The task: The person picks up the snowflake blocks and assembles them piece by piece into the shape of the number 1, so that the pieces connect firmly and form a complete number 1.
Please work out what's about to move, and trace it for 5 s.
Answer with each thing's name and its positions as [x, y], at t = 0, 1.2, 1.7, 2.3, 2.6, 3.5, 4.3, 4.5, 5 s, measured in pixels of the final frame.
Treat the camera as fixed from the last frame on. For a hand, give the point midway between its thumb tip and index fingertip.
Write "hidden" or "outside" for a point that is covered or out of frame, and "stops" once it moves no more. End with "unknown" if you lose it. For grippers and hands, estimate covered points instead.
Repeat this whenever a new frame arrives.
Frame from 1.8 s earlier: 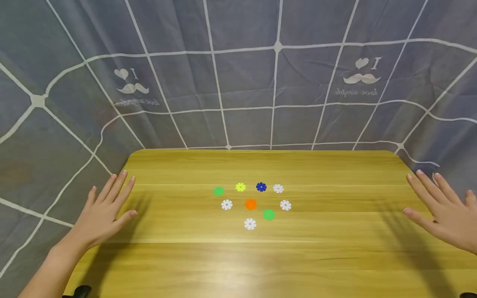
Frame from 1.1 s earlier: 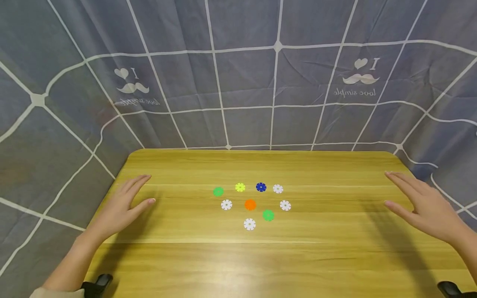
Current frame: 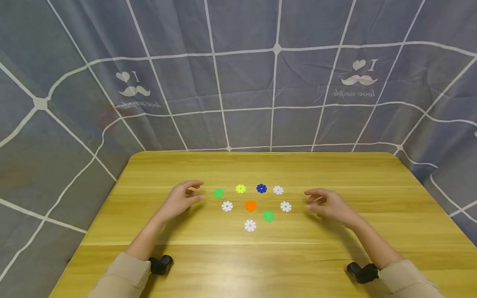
green snowflake block: [218, 193] [220, 192] [219, 192] [219, 191] [219, 190] [238, 201] [253, 214] [253, 214] [253, 218]
white snowflake block: [286, 207] [285, 206] [285, 206] [285, 206] [285, 208] [277, 206] [265, 208] stops
left hand: [200, 191] [219, 194] [219, 193] [220, 192] [219, 193] [237, 201] [251, 213] [251, 213] [253, 216]
right hand: [303, 200] [283, 207] [282, 208] [283, 207] [284, 208] [276, 207] [263, 209] [262, 209] [263, 214]

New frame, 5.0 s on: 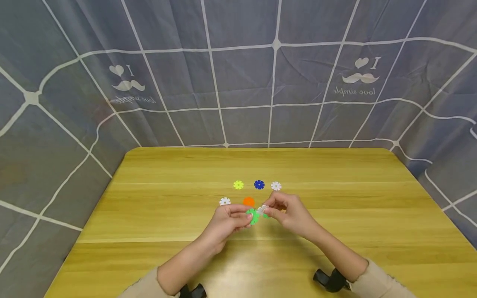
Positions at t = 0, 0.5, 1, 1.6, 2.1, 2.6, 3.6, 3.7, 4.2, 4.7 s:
green snowflake block: [252, 217] [253, 215] [251, 218] [251, 224] [251, 231] [250, 234] stops
white snowflake block: [262, 210] [261, 208] [256, 211] [256, 215] [254, 219] [253, 220] stops
right hand: [261, 213] [261, 213] [255, 215] [256, 215] [253, 218] [258, 214] [265, 211] [264, 212] [263, 213] [260, 207]

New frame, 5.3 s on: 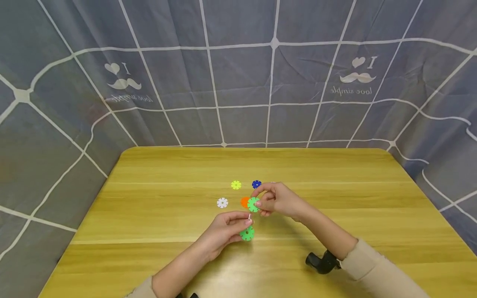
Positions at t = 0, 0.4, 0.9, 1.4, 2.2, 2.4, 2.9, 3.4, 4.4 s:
white snowflake block: [250, 219] [249, 221] [250, 222] [248, 221] [248, 221] [248, 225] [247, 230] [246, 228] [241, 225]
green snowflake block: [253, 204] [251, 208] [253, 210] [251, 209] [250, 209] [249, 213] [249, 219] [248, 218] [244, 216]
right hand: [252, 202] [249, 207] [252, 209] [250, 208] [250, 207] [249, 211] [249, 216] [261, 210] [277, 190]

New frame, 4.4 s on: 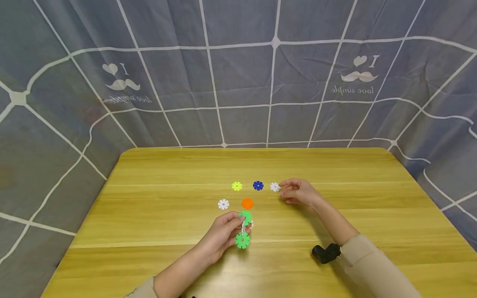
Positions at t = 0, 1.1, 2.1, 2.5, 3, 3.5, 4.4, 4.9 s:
white snowflake block: [275, 187] [273, 187] [261, 192] [257, 199] [257, 204] [253, 201] [251, 204] [248, 205]
right hand: [278, 191] [271, 189] [259, 192] [254, 198] [253, 203] [249, 200] [246, 203] [245, 203]

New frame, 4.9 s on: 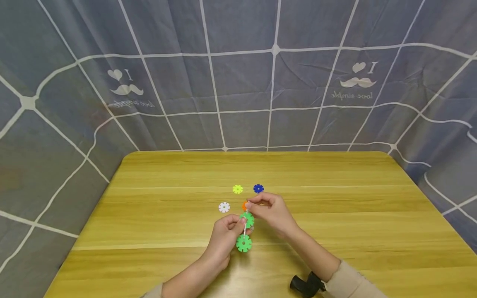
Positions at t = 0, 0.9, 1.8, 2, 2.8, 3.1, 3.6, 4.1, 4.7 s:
green snowflake block: [244, 243] [239, 243] [244, 247] [240, 248] [229, 246] [229, 247] [233, 248] [232, 249] [237, 248]
white snowflake block: [244, 230] [241, 231] [248, 234] [244, 235] [231, 233] [231, 234] [234, 236] [232, 237] [238, 236]
green snowflake block: [247, 220] [245, 220] [251, 224] [249, 226] [234, 223] [235, 225] [236, 226] [235, 226] [240, 225]
white snowflake block: [247, 208] [245, 208] [252, 212] [250, 213] [235, 211] [236, 212] [237, 214] [235, 215] [241, 214]
white snowflake block: [249, 227] [249, 227] [249, 227] [249, 227] [249, 227] [247, 226] [249, 227] [254, 223] [259, 211]
left hand: [246, 222] [243, 222] [251, 217] [250, 217] [235, 213] [235, 213] [236, 213] [234, 215] [240, 214]
right hand: [245, 206] [243, 208] [250, 210] [248, 212] [250, 221] [245, 226] [247, 229] [251, 224] [256, 209]

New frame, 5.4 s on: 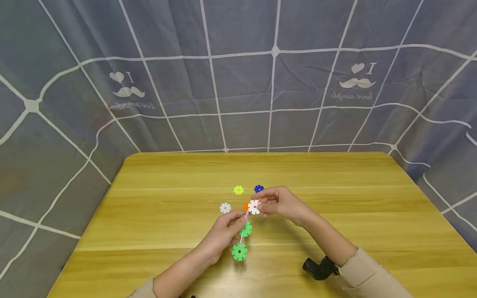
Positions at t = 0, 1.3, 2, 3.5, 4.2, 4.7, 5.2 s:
green snowflake block: [239, 252] [233, 254] [237, 252] [240, 261] stops
white snowflake block: [242, 239] [239, 241] [241, 239] [242, 248] stops
white snowflake block: [254, 207] [252, 210] [252, 210] [247, 216] stops
right hand: [253, 204] [249, 208] [250, 208] [260, 213] [263, 196] [257, 189] [258, 192]

